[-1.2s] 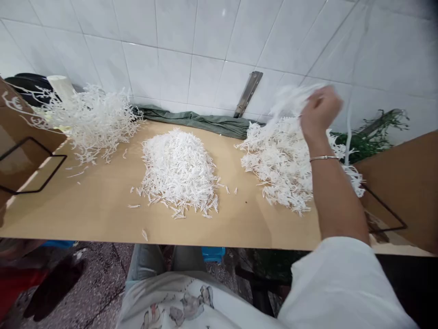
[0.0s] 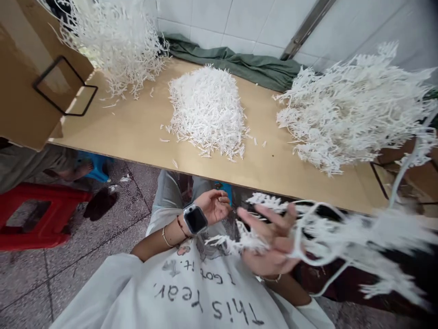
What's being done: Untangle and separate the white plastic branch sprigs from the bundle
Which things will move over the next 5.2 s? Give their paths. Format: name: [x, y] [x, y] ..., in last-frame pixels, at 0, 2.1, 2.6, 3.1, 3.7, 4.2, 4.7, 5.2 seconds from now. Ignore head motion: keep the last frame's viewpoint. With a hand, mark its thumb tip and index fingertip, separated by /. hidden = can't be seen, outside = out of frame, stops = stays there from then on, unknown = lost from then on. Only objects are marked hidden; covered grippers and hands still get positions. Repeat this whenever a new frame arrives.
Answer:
white plastic branch sprig: hidden hidden [211, 224] [201, 201] [196, 195] [204, 190] [205, 186] [204, 203]
left hand: [225, 195]/[219, 203] [220, 217]/[224, 218] [199, 193]/[200, 194] [192, 198]/[209, 188] [194, 184]/[193, 197] [202, 188]/[201, 190] [196, 180]/[197, 191] [203, 188]/[202, 206]

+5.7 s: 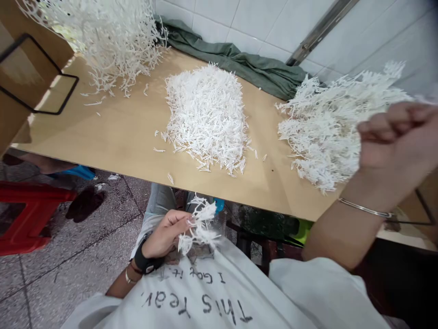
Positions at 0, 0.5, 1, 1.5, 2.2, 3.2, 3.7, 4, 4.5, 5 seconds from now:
white plastic branch sprig: [201, 226] [209, 189] [212, 199] [202, 203] [204, 208] [202, 192] [204, 207] [190, 200] [202, 214] [186, 221]
left hand: [194, 216]/[188, 235] [204, 196]/[200, 207] [207, 203]/[201, 218] [194, 201]/[192, 218] [198, 204]/[181, 222] [193, 194]/[191, 208] [198, 208]/[185, 227] [180, 201]/[179, 217] [195, 208]/[183, 225] [179, 212]/[173, 237]

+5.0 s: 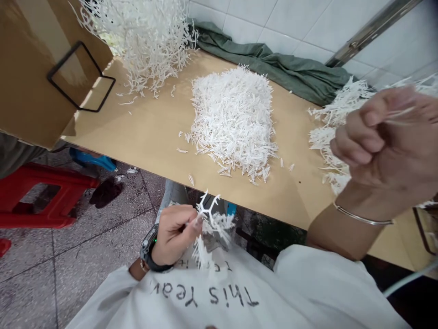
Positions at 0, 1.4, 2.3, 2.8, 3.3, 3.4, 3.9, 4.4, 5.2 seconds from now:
white plastic branch sprig: [209, 227] [215, 199] [210, 210] [220, 208] [205, 204] [214, 202] [224, 201] [216, 200] [222, 206]
left hand: [204, 217]/[195, 241] [206, 191]/[205, 208] [196, 205]/[191, 229] [210, 196]/[200, 222] [193, 199]/[185, 222] [203, 193]/[194, 218] [215, 198]/[203, 223] [203, 190]/[207, 216] [212, 211]/[198, 231]

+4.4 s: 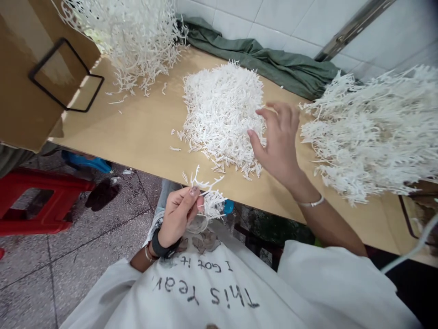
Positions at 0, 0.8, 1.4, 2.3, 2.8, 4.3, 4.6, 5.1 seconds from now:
white plastic branch sprig: [208, 195] [215, 201] [198, 201] [201, 196] [198, 193] [201, 227] [200, 224] [203, 224]
left hand: [194, 186]/[200, 211] [205, 206]/[192, 227] [184, 200]/[186, 227] [198, 200]/[202, 222] [185, 194]/[193, 215] [183, 217]/[192, 228] [201, 209]/[185, 221] [211, 208]/[208, 207]
right hand: [248, 132]/[250, 129] [229, 183]/[242, 206] [268, 116]/[260, 119] [220, 190]/[240, 211] [375, 117]/[338, 127] [240, 192]/[239, 207] [234, 192]/[229, 210] [233, 196]/[220, 213]

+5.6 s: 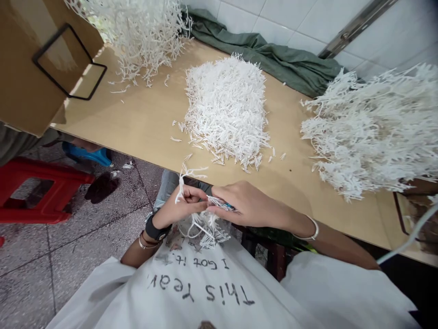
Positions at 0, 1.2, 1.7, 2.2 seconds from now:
white plastic branch sprig: [203, 215] [180, 209] [196, 198] [192, 217]
left hand: [215, 207]/[207, 205] [177, 196]/[177, 214] [205, 188]/[198, 209] [199, 216]/[183, 237]
right hand: [209, 209]/[223, 203] [330, 110]/[305, 125] [215, 167]/[218, 166] [204, 191]/[223, 204]

